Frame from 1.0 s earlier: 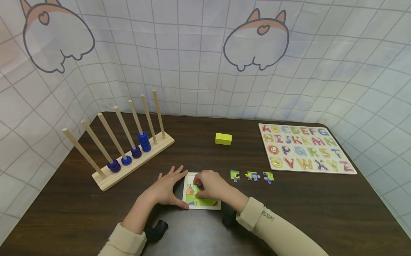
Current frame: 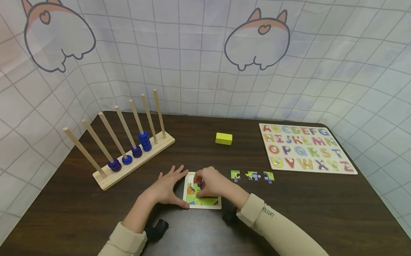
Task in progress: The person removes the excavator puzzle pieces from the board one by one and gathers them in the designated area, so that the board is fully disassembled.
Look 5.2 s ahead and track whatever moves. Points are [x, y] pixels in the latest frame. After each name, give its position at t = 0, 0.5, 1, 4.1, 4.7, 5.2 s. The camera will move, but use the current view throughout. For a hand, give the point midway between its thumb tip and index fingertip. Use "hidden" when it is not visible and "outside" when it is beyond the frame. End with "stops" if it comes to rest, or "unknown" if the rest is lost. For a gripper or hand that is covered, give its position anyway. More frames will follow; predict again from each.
green and orange puzzle piece: [193, 188] [193, 188] [193, 188] [236, 189] stops
right hand: [196, 188] [195, 188] [196, 187] [238, 188] [237, 187] [230, 186]

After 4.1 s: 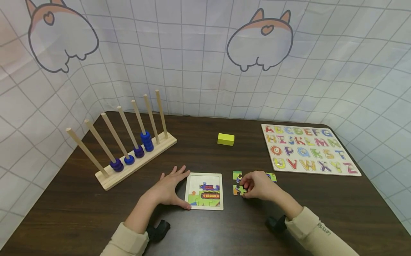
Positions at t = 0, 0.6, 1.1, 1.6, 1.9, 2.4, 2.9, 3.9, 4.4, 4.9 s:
purple puzzle piece with orange tab: [205, 189] [205, 189] [205, 189] [205, 189] [205, 189] [205, 189] [205, 188] [206, 188] [206, 188] [213, 186]
right hand: [240, 189] [238, 188] [232, 187] [219, 186] [211, 187] [205, 188] [204, 188] [205, 188] [206, 186] [213, 185]

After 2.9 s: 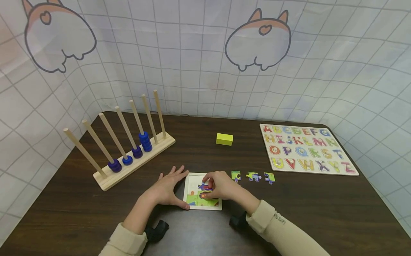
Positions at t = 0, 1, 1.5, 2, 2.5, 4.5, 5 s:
purple puzzle piece with orange tab: [204, 188] [204, 188] [205, 188] [211, 186] [224, 185] [255, 190] [255, 190]
right hand: [203, 188] [203, 188] [204, 186] [211, 185] [223, 184] [253, 188] [253, 187]

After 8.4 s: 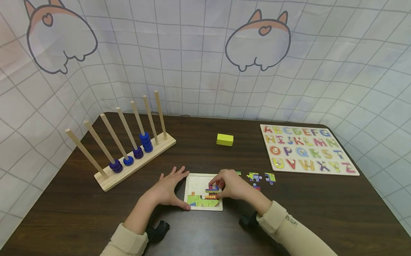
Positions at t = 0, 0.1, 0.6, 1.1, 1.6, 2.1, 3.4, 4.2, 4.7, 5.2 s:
purple and red striped puzzle piece: [213, 190] [213, 190] [214, 189] [219, 189] [233, 189] [244, 188] [271, 191] stops
right hand: [211, 189] [211, 189] [212, 189] [219, 188] [232, 188] [243, 188] [269, 189] [269, 189] [261, 190] [244, 195]

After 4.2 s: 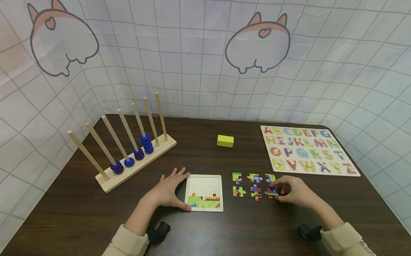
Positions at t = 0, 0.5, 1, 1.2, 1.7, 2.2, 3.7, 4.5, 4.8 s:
right hand: [270, 189] [261, 191] [245, 196] [238, 196] [218, 196] [203, 196] [195, 198] stops

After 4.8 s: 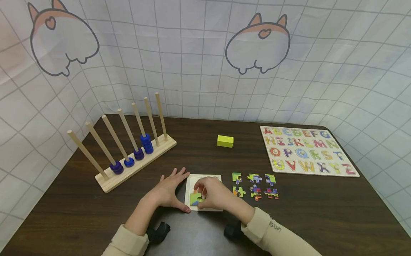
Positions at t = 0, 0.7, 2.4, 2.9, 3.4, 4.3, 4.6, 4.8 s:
green puzzle piece with blue triangle: [195, 198] [200, 203] [228, 203] [237, 206] [238, 207] [237, 205] [237, 205] hidden
right hand: [196, 196] [201, 200] [228, 200] [236, 203] [238, 203] [231, 201] [224, 200] [218, 198]

